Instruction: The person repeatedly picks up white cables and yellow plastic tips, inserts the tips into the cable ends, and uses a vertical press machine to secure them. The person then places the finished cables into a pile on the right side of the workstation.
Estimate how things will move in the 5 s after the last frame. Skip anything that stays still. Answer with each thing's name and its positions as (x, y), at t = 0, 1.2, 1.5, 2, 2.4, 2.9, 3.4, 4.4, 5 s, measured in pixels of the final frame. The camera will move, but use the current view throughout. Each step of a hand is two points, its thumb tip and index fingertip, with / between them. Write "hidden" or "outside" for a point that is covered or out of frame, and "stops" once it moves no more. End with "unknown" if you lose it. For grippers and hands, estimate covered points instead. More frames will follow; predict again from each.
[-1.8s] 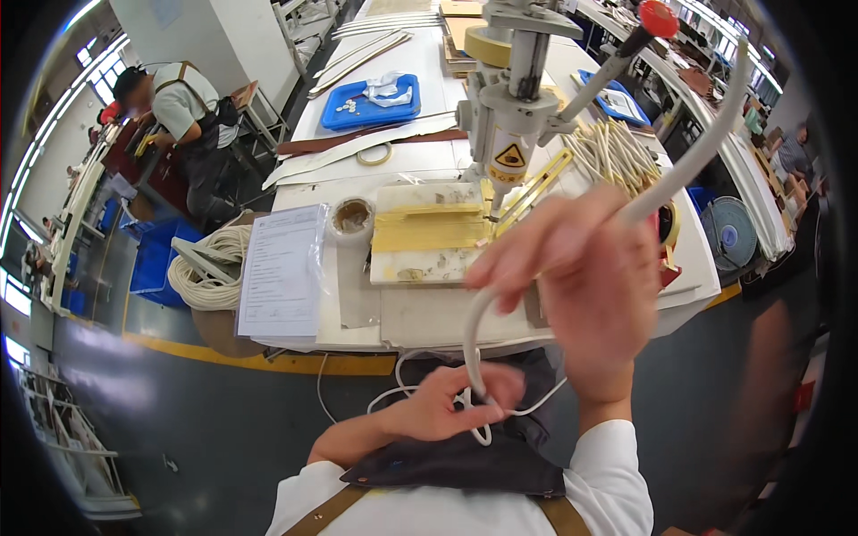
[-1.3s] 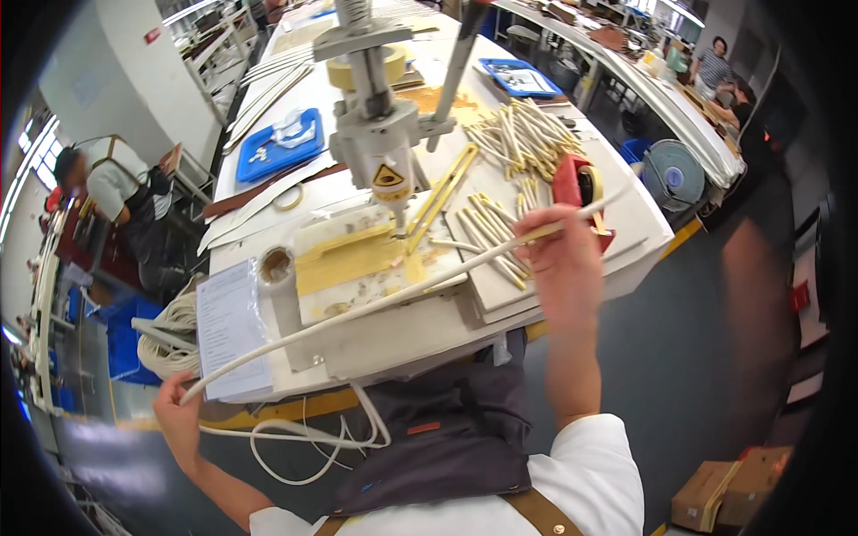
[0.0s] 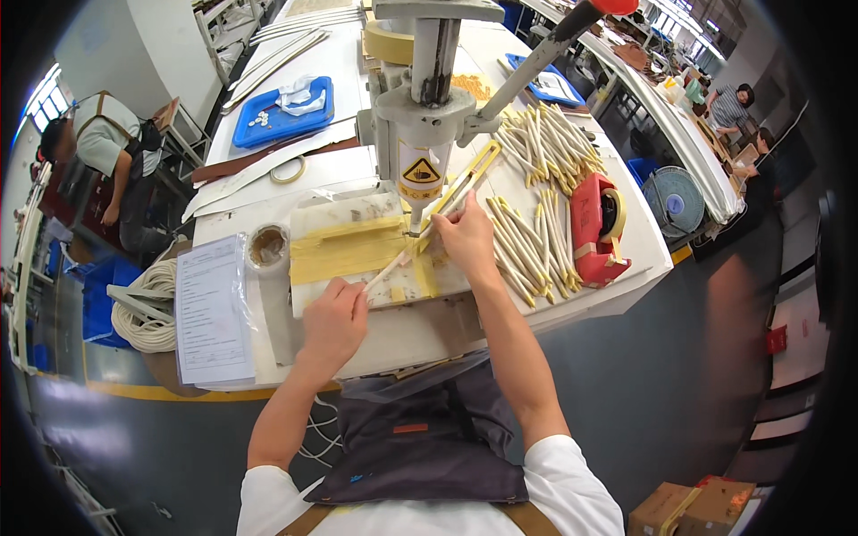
long white cord: (386, 272) (401, 264) (404, 264) (400, 263) (405, 255) (398, 263) (398, 258) (344, 258) (351, 254)
press lever with red knob: (539, 60) (539, 60) (539, 60) (539, 60) (539, 60) (553, 119) (530, 188) (532, 64) (532, 64)
short white cord piece with yellow tips: hidden hidden hidden hidden hidden hidden (454, 204) (462, 183) (565, 221)
left hand: (363, 297)/(362, 288) (379, 297)/(385, 273) (379, 302)/(387, 274) (384, 285)/(390, 267) (384, 279)/(391, 265) (382, 281)/(390, 267) (384, 276)/(390, 263) (354, 257)/(352, 255) (358, 255)/(360, 258)
right hand: (436, 217)/(471, 193) (447, 219)/(460, 211) (448, 220)/(461, 211) (441, 224)/(457, 208) (558, 87)/(540, 85) (687, 98)/(658, 142) (585, 298)/(568, 287) (420, 240)/(414, 231) (563, 225)/(571, 222)

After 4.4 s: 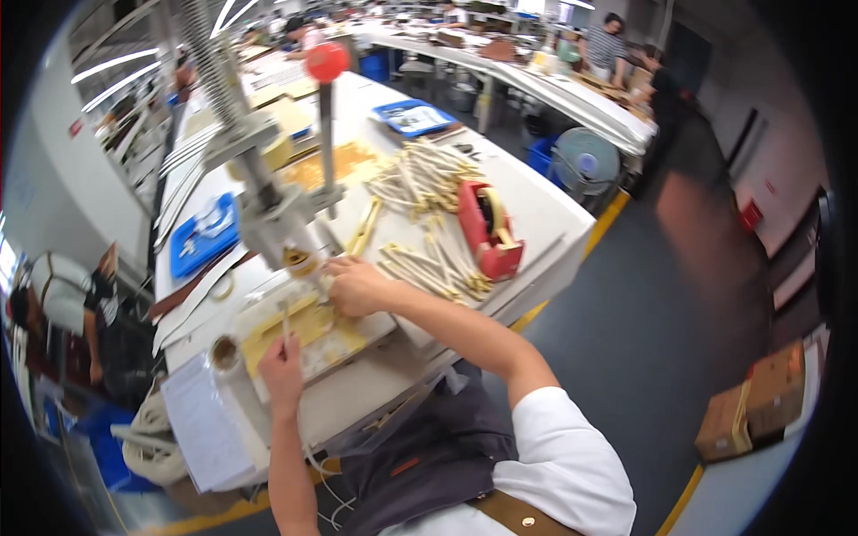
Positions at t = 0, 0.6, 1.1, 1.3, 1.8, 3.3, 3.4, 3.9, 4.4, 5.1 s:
long white cord: (287, 342) (291, 337) (306, 373) (299, 379) (300, 375) (285, 410) (275, 385) (279, 372) (277, 373) (271, 395)
short white cord piece with yellow tips: (359, 244) (441, 239) (377, 356) (365, 380) (366, 414) hidden hidden hidden hidden hidden
left hand: (294, 338)/(294, 337) (295, 336)/(300, 337) (326, 367)/(329, 354) (317, 372)/(325, 366) (314, 370)/(329, 369) (265, 435)/(260, 428) (244, 406)/(239, 400) (258, 395)/(256, 389) (258, 393)/(255, 386) (274, 425)/(280, 423)
right hand: (343, 305)/(336, 299) (447, 243)/(452, 237) (435, 374)/(436, 375) (411, 404)/(409, 402) (395, 441)/(387, 443) (354, 363)/(354, 354) (342, 345)/(343, 337) (344, 339)/(343, 332) (343, 339)/(344, 334) (501, 235)/(507, 247)

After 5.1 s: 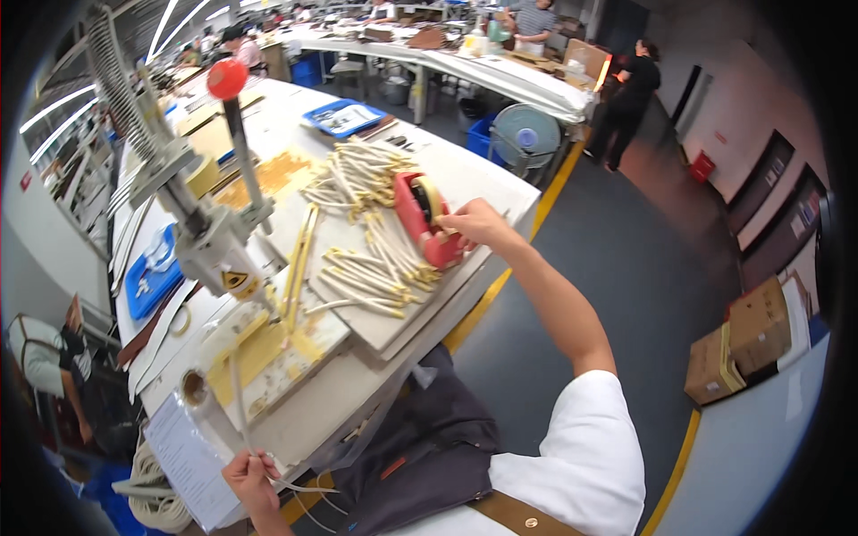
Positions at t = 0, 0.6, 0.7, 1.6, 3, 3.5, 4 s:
long white cord: (244, 422) (330, 396) (336, 391) (366, 398) (392, 411) (410, 418) (396, 411)
strip of yellow masking tape: (440, 218) (455, 232) (460, 237) (362, 417) (390, 426) (407, 427) (384, 424)
left hand: (253, 452)/(259, 449) (320, 434)/(326, 429) (322, 430)/(328, 424) (359, 425)/(357, 410) (382, 434)/(402, 441) (398, 444)/(390, 429) (380, 437)/(371, 425)
right hand: (441, 222)/(449, 232) (469, 236)/(460, 236) (467, 243)/(459, 246) (367, 420)/(384, 414) (382, 417)/(364, 397) (383, 415)/(364, 386) (391, 433)/(381, 418)

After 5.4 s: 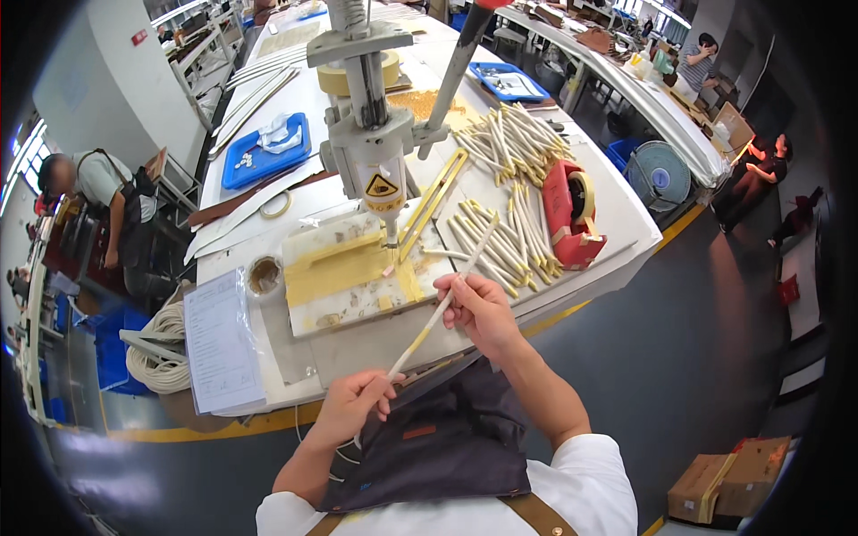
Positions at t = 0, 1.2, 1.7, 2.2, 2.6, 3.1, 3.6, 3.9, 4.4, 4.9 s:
long white cord: (416, 344) (385, 279) (389, 281) (386, 279) (384, 275) (390, 264) stops
press lever with red knob: (460, 60) (460, 60) (460, 60) (460, 60) (460, 60) (460, 60) (460, 60) (460, 60) (460, 60) (483, 65)
strip of yellow masking tape: (420, 339) (399, 262) (401, 262) (399, 262) hidden hidden hidden hidden hidden hidden
left hand: (385, 381)/(399, 379) (365, 309)/(363, 302) (372, 306)/(371, 295) (372, 299)/(374, 292) (371, 294)/(378, 282) (371, 295)/(384, 272) stops
right hand: (456, 279)/(435, 282) (421, 221)/(427, 213) (430, 225)/(435, 221) (423, 221)/(431, 218) (444, 188)/(446, 173) (485, 172)/(483, 165) (412, 270)/(409, 251) (413, 274)/(410, 252) (589, 11)/outside outside

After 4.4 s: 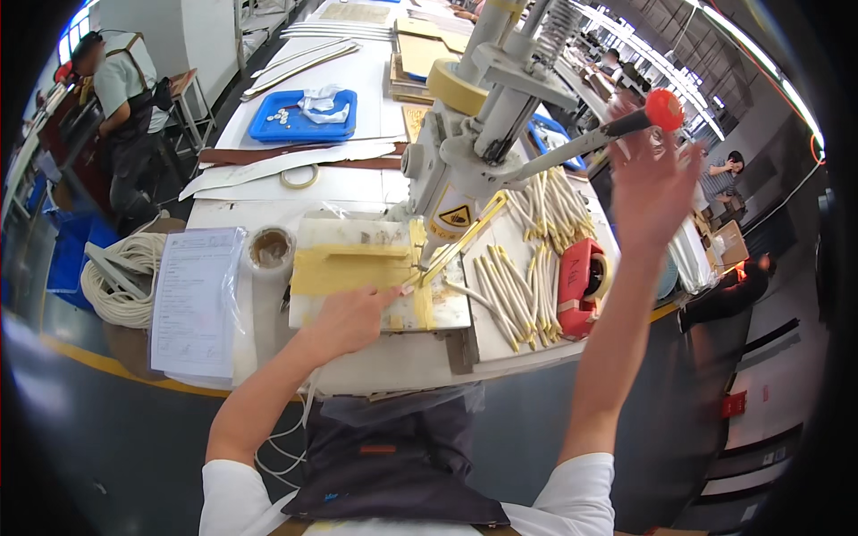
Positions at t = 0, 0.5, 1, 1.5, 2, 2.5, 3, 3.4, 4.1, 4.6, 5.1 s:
long white cord: (410, 283) (410, 285) (406, 287) (370, 279) (366, 279) (369, 277) (413, 358) (323, 328) (324, 299) (336, 296) (363, 361)
press lever with red knob: (590, 141) (596, 147) (552, 240) (600, 150) (596, 142) stops
short white cord piece with yellow tips: hidden hidden (472, 237) (472, 237) (471, 229) (492, 265) hidden hidden hidden hidden hidden
left hand: (375, 310)/(398, 289) (376, 305)/(399, 288) (378, 308)/(400, 292) (369, 288)/(371, 274) (367, 285)/(364, 286) (365, 285)/(366, 284) (396, 366)/(404, 356) (266, 330)/(261, 321) (286, 308)/(286, 296) (284, 297)/(286, 294) (339, 385)/(346, 385)
right hand: (695, 143)/(650, 101) (676, 73)/(655, 92) (625, 352)/(587, 347) (672, 67)/(636, 71) (435, 275)/(427, 264) (490, 277)/(489, 276) (453, 364)/(455, 352) (413, 332)/(418, 324) (405, 309)/(404, 301) (412, 316)/(416, 293) (597, 307)/(591, 313)

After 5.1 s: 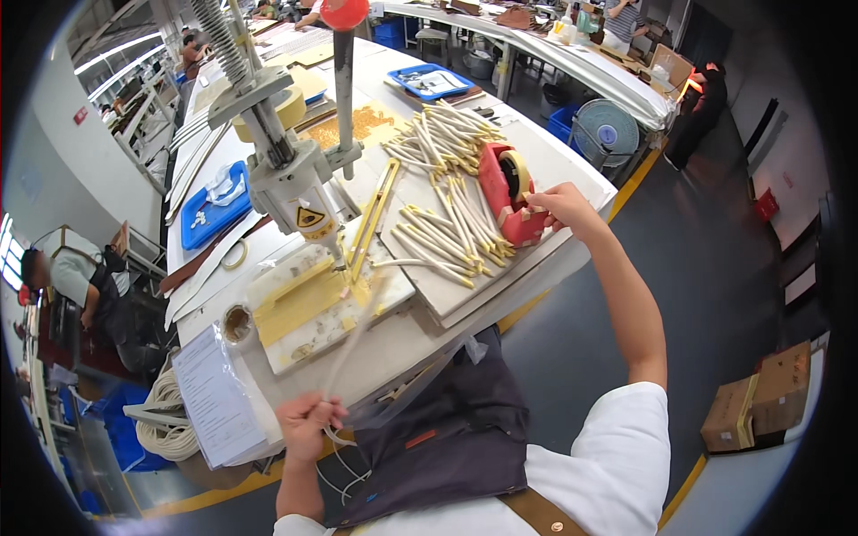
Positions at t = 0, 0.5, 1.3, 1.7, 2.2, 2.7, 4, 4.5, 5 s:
long white cord: (335, 373) (383, 353) (425, 357) (428, 362) (438, 376) (452, 384) (453, 393) (444, 385) (414, 387)
strip of yellow masking tape: (527, 198) (536, 212) (434, 382) (417, 381) (425, 390) (444, 400) (433, 404) (425, 401) (409, 393)
left hand: (326, 401)/(335, 398) (364, 387)/(374, 384) (407, 384)/(416, 372) (410, 390)/(414, 374) (427, 390)/(420, 389) (436, 407)/(448, 423) (424, 410)/(430, 419) (421, 410)/(412, 403) (402, 400)/(416, 411)
right hand: (530, 200)/(533, 208) (549, 216)/(539, 217) (436, 384)/(450, 380) (424, 378)/(441, 378) (446, 387)/(443, 376) (439, 384)/(435, 386) (441, 396)/(432, 394) (435, 410)/(424, 389) (420, 376)/(406, 378)

